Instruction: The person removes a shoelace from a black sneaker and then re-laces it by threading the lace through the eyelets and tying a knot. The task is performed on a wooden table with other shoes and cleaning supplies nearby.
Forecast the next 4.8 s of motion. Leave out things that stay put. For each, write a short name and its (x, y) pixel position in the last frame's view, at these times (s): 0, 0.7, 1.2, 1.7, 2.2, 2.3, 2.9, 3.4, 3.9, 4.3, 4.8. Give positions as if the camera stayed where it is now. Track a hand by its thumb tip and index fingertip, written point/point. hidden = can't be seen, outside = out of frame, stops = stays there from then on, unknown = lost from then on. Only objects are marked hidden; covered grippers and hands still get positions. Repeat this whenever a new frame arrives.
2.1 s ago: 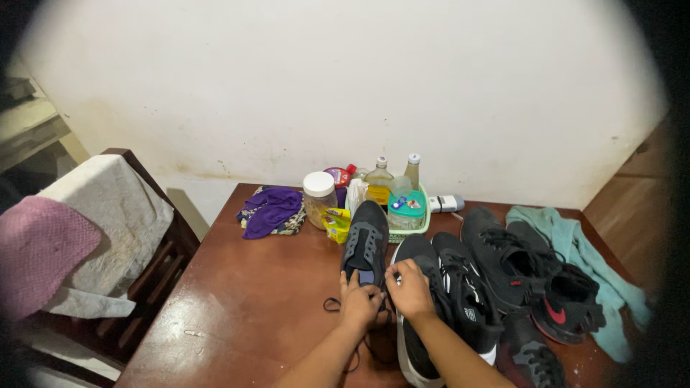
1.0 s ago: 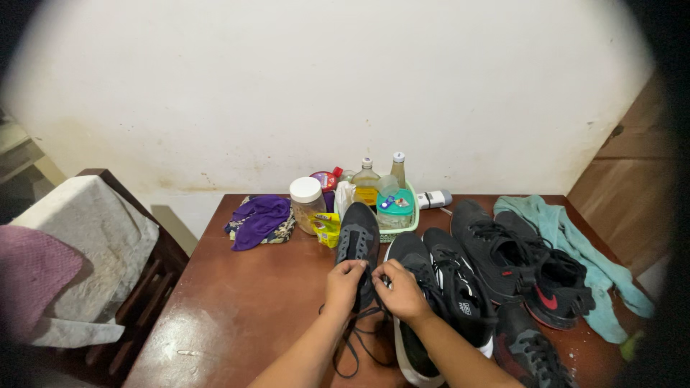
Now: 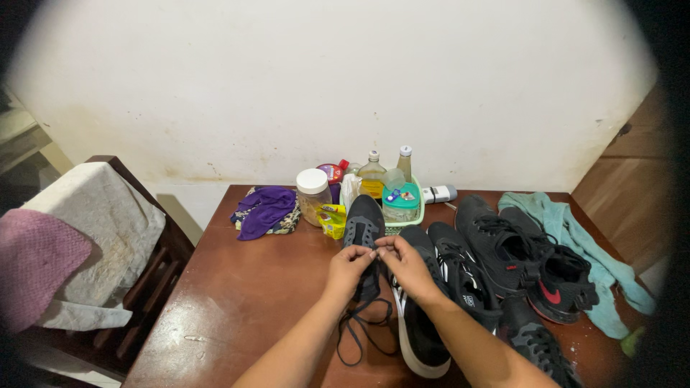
black shoelace: (364, 317) (365, 315) (363, 314) (363, 314) (362, 313) (362, 311) (364, 310) (363, 303) (365, 302) (369, 298) (371, 300)
left hand: (373, 254)/(373, 254) (369, 245)/(370, 245) (357, 240)/(359, 240) (358, 242)/(359, 243) (343, 230)/(347, 233) (333, 228)/(337, 228) (364, 252)/(364, 254) (340, 241)/(337, 243) (352, 247)/(352, 248) (357, 252)/(353, 248) (364, 244)/(365, 250)
right hand: (382, 253)/(377, 247) (377, 253)/(371, 249) (373, 259)/(369, 260) (368, 251)/(364, 247) (368, 254)/(365, 262) (371, 255)/(369, 263) (371, 249)/(370, 249) (376, 253)/(372, 258) (372, 252)/(370, 260) (377, 240)/(371, 245) (376, 242)/(366, 244)

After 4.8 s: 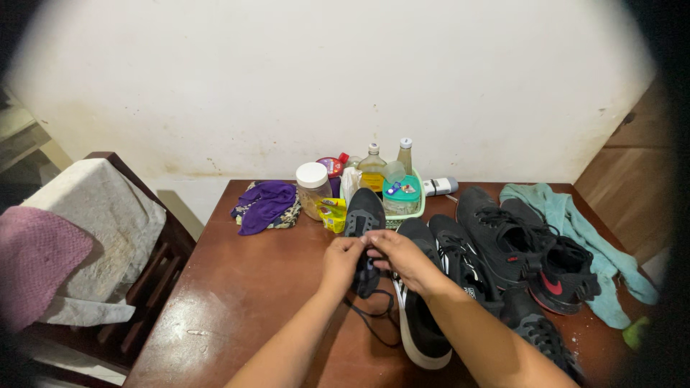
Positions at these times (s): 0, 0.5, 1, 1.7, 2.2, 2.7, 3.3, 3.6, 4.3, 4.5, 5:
black shoelace: (371, 295) (370, 292) (366, 287) (367, 291) (367, 290) (369, 288) (373, 275) (370, 277) (370, 279) (372, 262) (366, 288)
left hand: (363, 239)/(364, 246) (359, 243)/(370, 251) (371, 253)/(377, 256) (378, 264)/(383, 268) (365, 255)/(370, 244) (376, 258)/(381, 255) (374, 255)/(381, 258) (372, 252)/(379, 256) (375, 250)/(379, 252) (368, 256)/(370, 259) (375, 246)/(379, 248)
right hand: (375, 238)/(364, 240) (368, 244)/(367, 249) (377, 238)/(370, 242) (383, 241)/(375, 246) (378, 249)/(378, 265) (377, 243)/(368, 245) (403, 233)/(388, 238) (380, 242)/(368, 243) (385, 240)/(376, 240) (424, 217)/(417, 217) (380, 242)/(369, 244)

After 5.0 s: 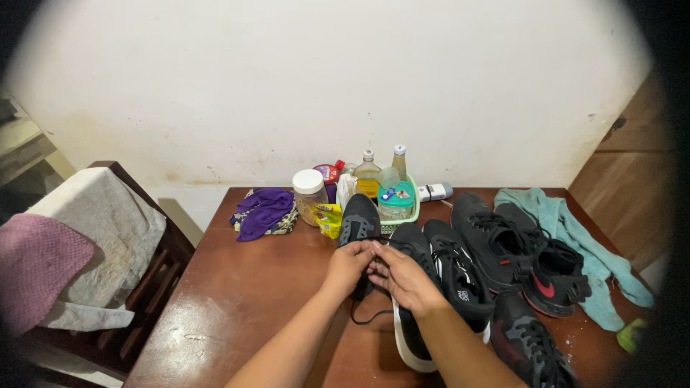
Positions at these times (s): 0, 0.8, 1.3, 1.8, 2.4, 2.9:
black shoelace: (364, 291) (374, 251) (373, 248) (376, 254) (365, 252) (365, 247)
left hand: (373, 249)/(377, 252) (365, 254)/(370, 257) (364, 260)/(368, 262) (362, 265)/(363, 251) (355, 245)/(360, 239) (362, 246)/(366, 255)
right hand: (378, 245)/(367, 248) (401, 236)/(389, 243) (411, 225)/(405, 226) (406, 237)/(404, 245) (374, 252)/(373, 250) (372, 250)/(368, 242)

